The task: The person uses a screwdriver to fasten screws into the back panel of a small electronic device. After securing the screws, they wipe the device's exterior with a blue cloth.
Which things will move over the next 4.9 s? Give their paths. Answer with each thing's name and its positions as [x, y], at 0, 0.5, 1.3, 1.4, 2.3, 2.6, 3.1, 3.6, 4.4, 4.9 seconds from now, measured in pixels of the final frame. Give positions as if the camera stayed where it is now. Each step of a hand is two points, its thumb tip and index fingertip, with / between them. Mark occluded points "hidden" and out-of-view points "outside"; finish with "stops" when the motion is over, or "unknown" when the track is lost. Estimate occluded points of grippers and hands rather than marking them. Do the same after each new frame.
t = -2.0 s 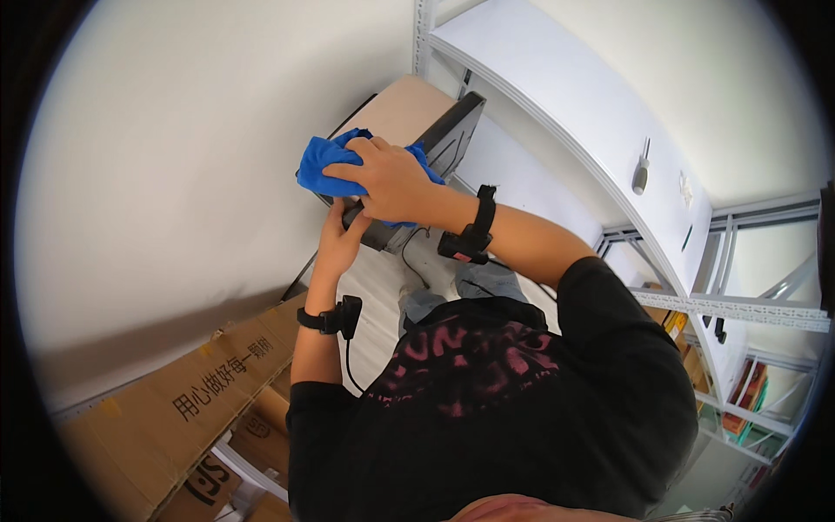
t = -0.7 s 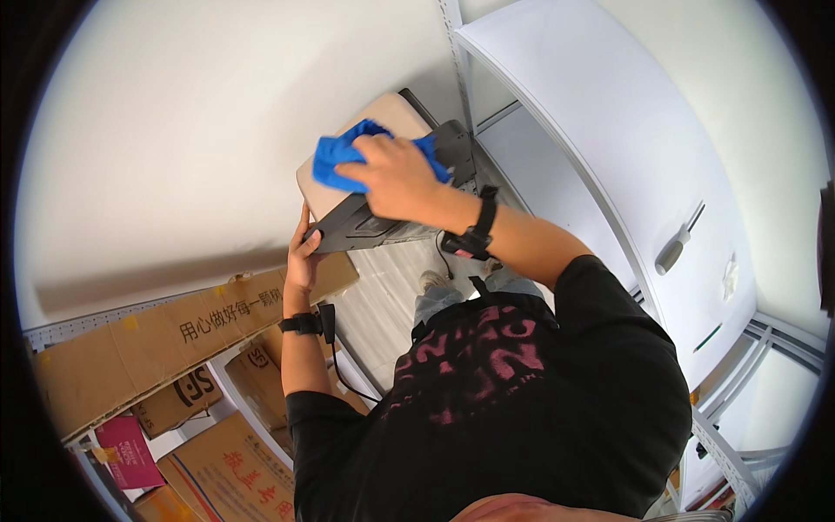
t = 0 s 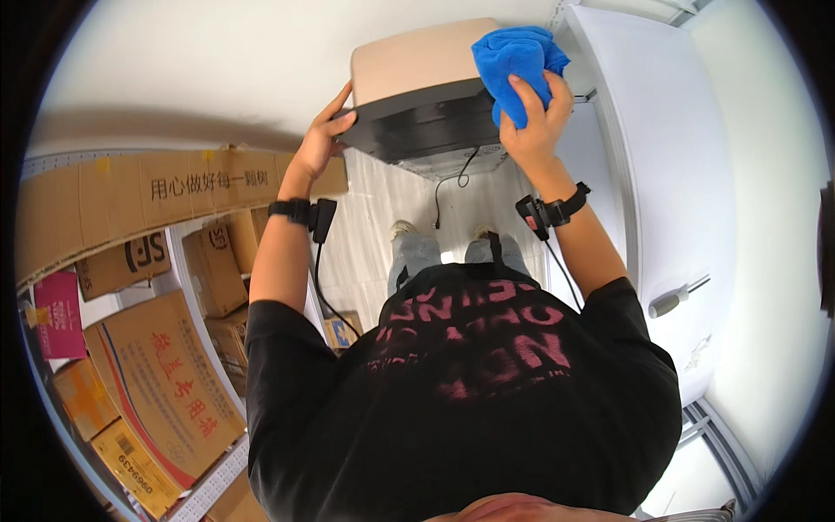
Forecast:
blue cloth: [517, 65] [381, 127] [388, 126] [386, 128] [410, 133] [519, 123] [517, 124] [499, 157] [408, 148] [520, 123]
left hand: [357, 109]/[353, 86] [357, 104]/[364, 81] [362, 106]/[379, 93] [361, 106]/[378, 93] [351, 106]/[372, 92] [355, 109]/[375, 96] stops
right hand: [514, 100]/[511, 79] [394, 158]/[388, 153] [380, 149]/[376, 136] [372, 154]/[365, 140] [402, 158]/[381, 137] [505, 138]/[507, 104] [509, 139]/[512, 108] [487, 167]/[502, 138] [397, 164]/[390, 142] [508, 136]/[517, 107]

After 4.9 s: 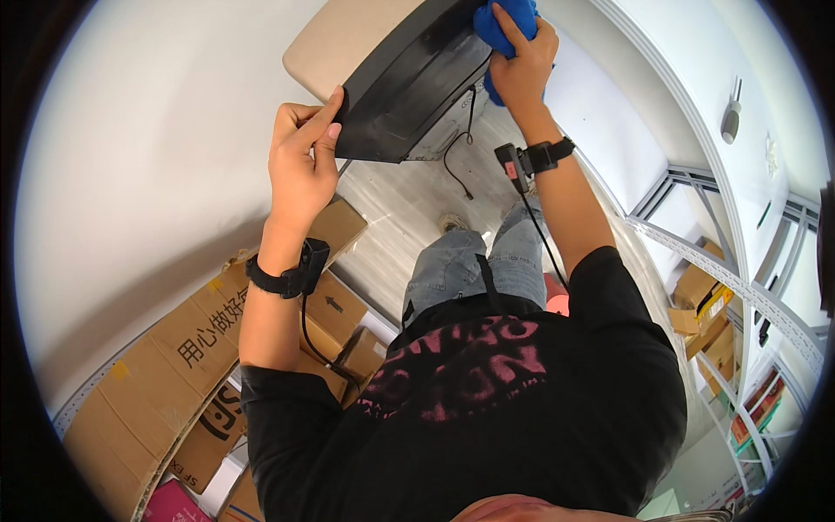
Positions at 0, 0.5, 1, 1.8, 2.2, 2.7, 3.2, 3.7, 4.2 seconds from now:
blue cloth: [506, 26] [407, 122] [452, 106] [413, 145] [463, 99] [478, 81] [457, 119] [425, 138] [439, 120]
left hand: [334, 123]/[343, 92] [329, 122]/[338, 94] [334, 121]/[341, 93] [329, 125]/[334, 98] [328, 130]/[330, 103] [324, 123]/[327, 96] [392, 162]/[372, 149] [378, 157]/[349, 144] [387, 146]/[362, 130]
right hand: [501, 49]/[494, 10] [418, 152]/[392, 133] [449, 122]/[458, 83] [410, 166]/[385, 161] [460, 113]/[466, 82] [474, 98]/[483, 61] [463, 137]/[447, 121] [413, 167]/[407, 166] [436, 132]/[424, 141]

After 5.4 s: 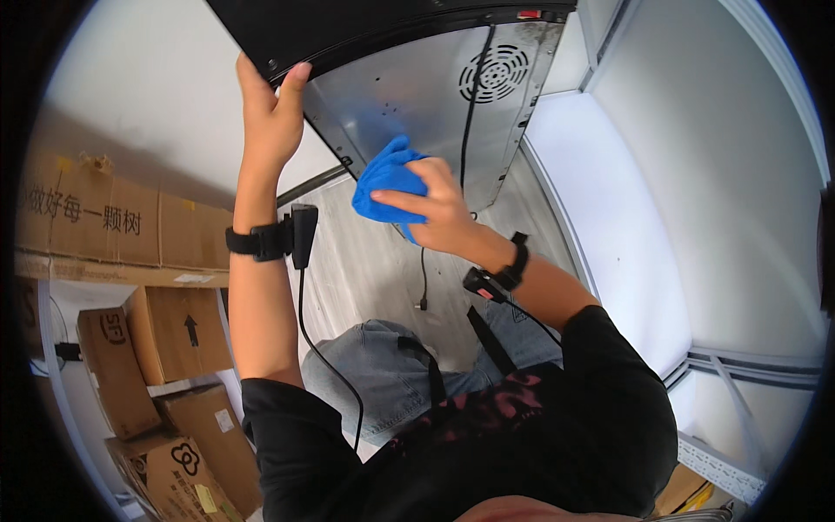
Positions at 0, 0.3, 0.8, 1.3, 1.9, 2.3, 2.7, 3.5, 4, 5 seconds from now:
blue cloth: [389, 185] [523, 90] [502, 71] [496, 64] [390, 163] [495, 126] [411, 184] [410, 189] [412, 195] [472, 169]
black power cord: [465, 150] [465, 150] [384, 134] [335, 117] [337, 143] [338, 150] [331, 156] [331, 160] [332, 172] [347, 181]
left hand: [306, 61]/[273, 37] [419, 114]/[386, 86] [391, 129]/[382, 118] [340, 105]/[266, 47] [345, 100]/[283, 52] [347, 96]/[282, 48] [343, 97]/[280, 49] [344, 97]/[259, 57] [352, 95]/[268, 50] [365, 123]/[264, 94]
right hand: [415, 205]/[381, 192] [530, 90]/[558, 52] [476, 84]/[508, 44] [485, 82]/[478, 48] [381, 182]/[357, 180] [474, 140]/[492, 114] [406, 199]/[387, 197] [405, 204]/[385, 198] [413, 205]/[390, 197] [468, 173]/[484, 143]

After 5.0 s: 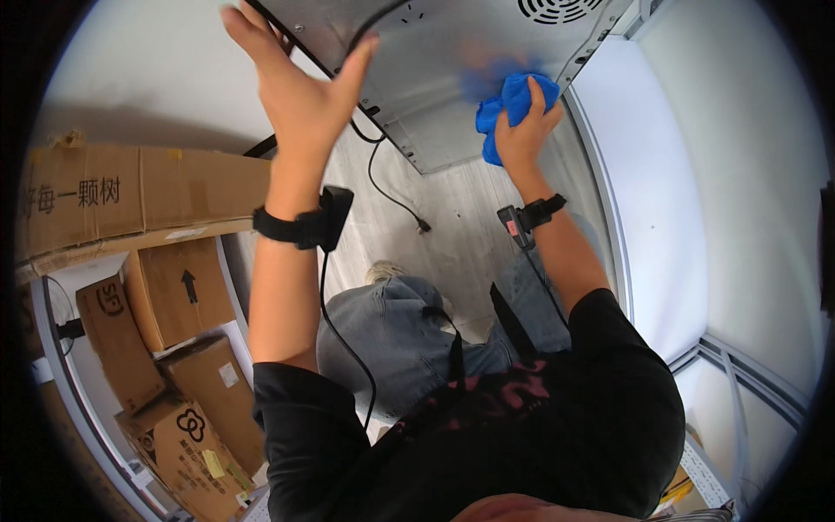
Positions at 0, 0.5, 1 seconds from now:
blue cloth: [514, 107] [531, 97] [470, 105]
left hand: [381, 38]/[228, 7] [379, 125]/[357, 104] [379, 125]/[358, 101]
right hand: [507, 111]/[532, 79] [519, 106]/[538, 76] [461, 130]/[463, 96]

